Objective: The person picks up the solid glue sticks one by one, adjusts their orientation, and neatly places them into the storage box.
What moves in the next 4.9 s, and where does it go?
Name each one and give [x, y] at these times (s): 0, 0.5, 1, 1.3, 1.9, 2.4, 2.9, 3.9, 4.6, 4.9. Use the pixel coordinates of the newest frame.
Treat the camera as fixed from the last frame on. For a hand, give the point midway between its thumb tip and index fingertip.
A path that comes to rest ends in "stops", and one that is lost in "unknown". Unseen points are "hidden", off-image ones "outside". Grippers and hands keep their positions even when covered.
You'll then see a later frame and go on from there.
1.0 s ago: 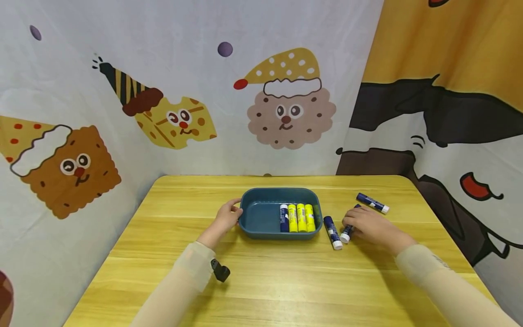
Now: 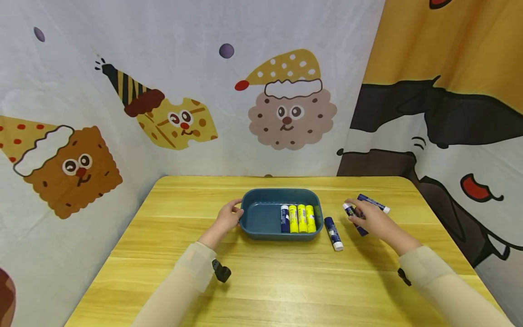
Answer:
dark blue glue stick: [355, 219] [314, 204] [282, 208] [275, 210] hidden hidden [277, 218] stops
dark blue glue stick: [333, 233] [333, 233] [333, 233] [333, 233] [333, 233] [333, 233] [333, 234] [334, 234] [334, 238] [343, 229]
right hand: [348, 210] [312, 194] [280, 201] [273, 207] [274, 206] [273, 208] [286, 199] [338, 236] [335, 238] [341, 230]

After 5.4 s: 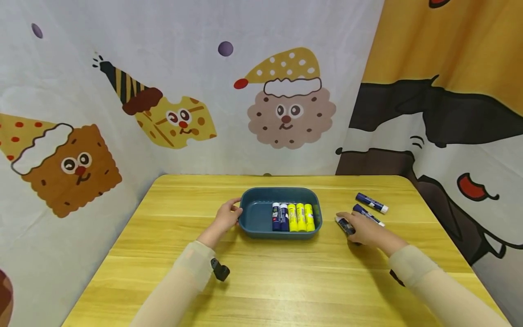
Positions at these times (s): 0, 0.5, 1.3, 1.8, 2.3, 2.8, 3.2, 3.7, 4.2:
dark blue glue stick: [346, 228] [341, 207] [282, 201] [266, 208] [266, 212] [267, 215] stops
right hand: [344, 227] [337, 203] [278, 200] [263, 205] [262, 206] [264, 211] [274, 203] [325, 195] [368, 212]

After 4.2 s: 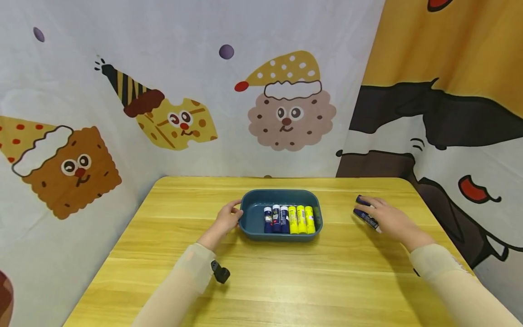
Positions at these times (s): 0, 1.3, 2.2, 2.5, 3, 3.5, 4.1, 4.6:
dark blue glue stick: [369, 220] [356, 222] [353, 206] [340, 199] [295, 200] [264, 212] hidden hidden
right hand: [369, 214] [355, 221] [350, 200] [337, 191] [293, 194] [262, 208] [258, 208] [255, 209]

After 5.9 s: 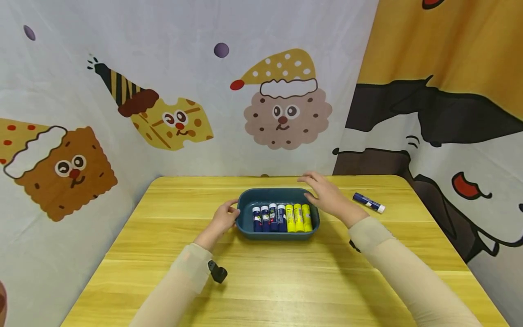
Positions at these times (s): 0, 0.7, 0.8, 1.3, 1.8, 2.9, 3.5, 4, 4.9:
dark blue glue stick: [369, 203] [369, 203] [367, 202] [366, 201] [365, 203] [359, 203] [351, 194] [302, 193] [249, 212]
right hand: [302, 189] [358, 197] [362, 198] [366, 199] [366, 197] [358, 201] [348, 186] [302, 186] [248, 207]

